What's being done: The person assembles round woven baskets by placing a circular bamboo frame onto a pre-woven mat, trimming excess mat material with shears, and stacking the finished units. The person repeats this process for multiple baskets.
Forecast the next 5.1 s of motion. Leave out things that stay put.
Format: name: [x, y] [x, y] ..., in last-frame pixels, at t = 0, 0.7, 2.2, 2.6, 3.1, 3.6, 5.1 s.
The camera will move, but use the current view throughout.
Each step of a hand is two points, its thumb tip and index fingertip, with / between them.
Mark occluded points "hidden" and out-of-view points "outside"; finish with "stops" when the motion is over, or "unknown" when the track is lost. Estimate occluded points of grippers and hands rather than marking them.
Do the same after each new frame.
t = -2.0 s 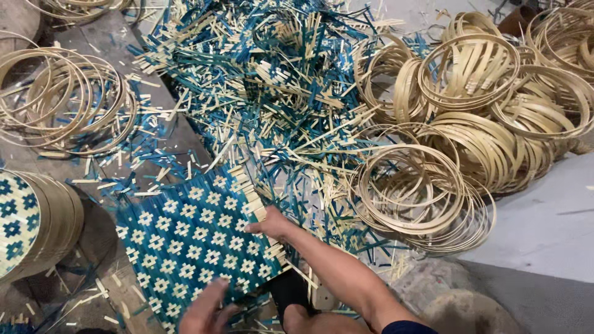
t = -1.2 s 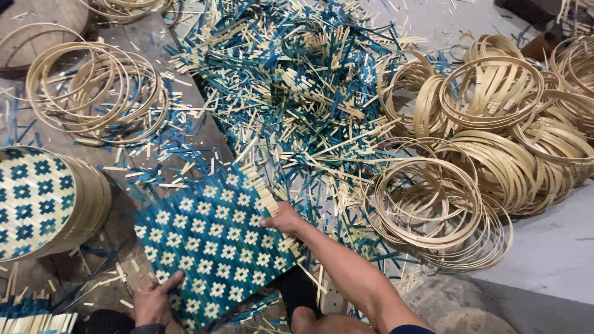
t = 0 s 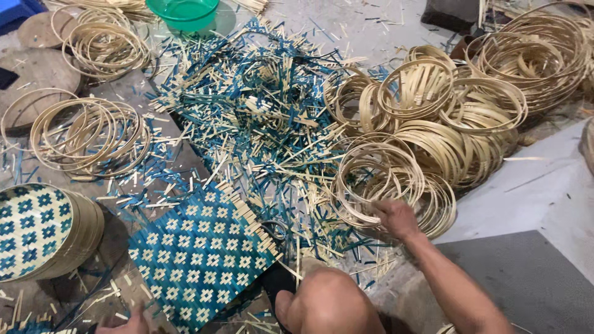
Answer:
thin bamboo ring: [381, 184] [205, 224] [159, 228] [197, 246] [195, 254] [198, 249] [203, 252]
left hand: [136, 286]/[98, 302] [129, 248]/[146, 250] [131, 271]/[154, 285] [124, 256]/[127, 255] [129, 253]/[134, 271] [130, 260]/[149, 269] [169, 285]/[161, 283]
right hand: [372, 207]/[375, 204] [249, 202]/[249, 186] [222, 186]/[220, 186] [225, 187]/[215, 206] [222, 198]/[229, 218] [222, 192]/[226, 210] [232, 225]/[233, 218]

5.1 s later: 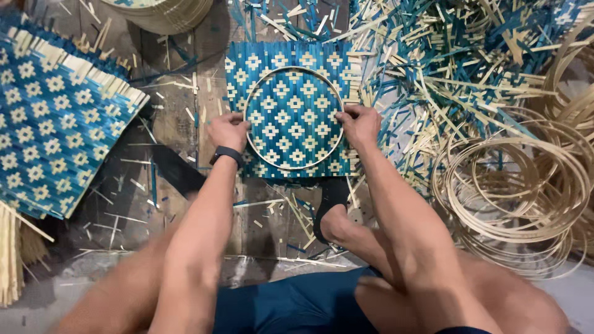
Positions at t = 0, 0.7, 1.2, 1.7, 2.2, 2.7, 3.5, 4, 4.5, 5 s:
blue and cream woven mat: [292, 109] [292, 109] [287, 103] [289, 101] [292, 124] [290, 130] [298, 138] [300, 86] [306, 173] [302, 161]
thin bamboo ring: [293, 118] [293, 118] [291, 121] [294, 119] [291, 129] [291, 133] [299, 137] [302, 88] hidden hidden
left hand: [247, 122]/[240, 115] [246, 119]/[242, 117] [269, 87]/[265, 72] [287, 74]/[287, 70] [287, 77]/[281, 83] [287, 80]/[280, 86] [252, 98]/[251, 110] [300, 86]/[262, 63] [266, 198]/[273, 190] [308, 186]/[315, 132]
right hand: [339, 114]/[344, 107] [341, 115]/[346, 108] [282, 162]/[286, 124] [284, 131]/[285, 106] [318, 84]/[322, 78] [320, 85]/[323, 96] [276, 88]/[291, 82] [452, 138]/[458, 135] [372, 175]/[375, 165] [348, 176]/[350, 160]

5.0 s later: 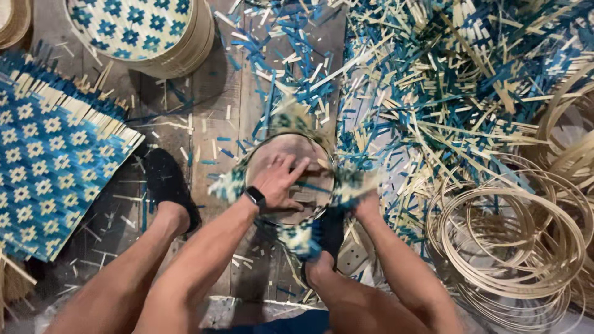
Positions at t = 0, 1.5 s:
round wooden mold: [291, 178] [289, 165]
left hand: [300, 209]/[308, 155] [308, 183]/[292, 137]
right hand: [347, 196]/[350, 180] [357, 188]/[373, 183]

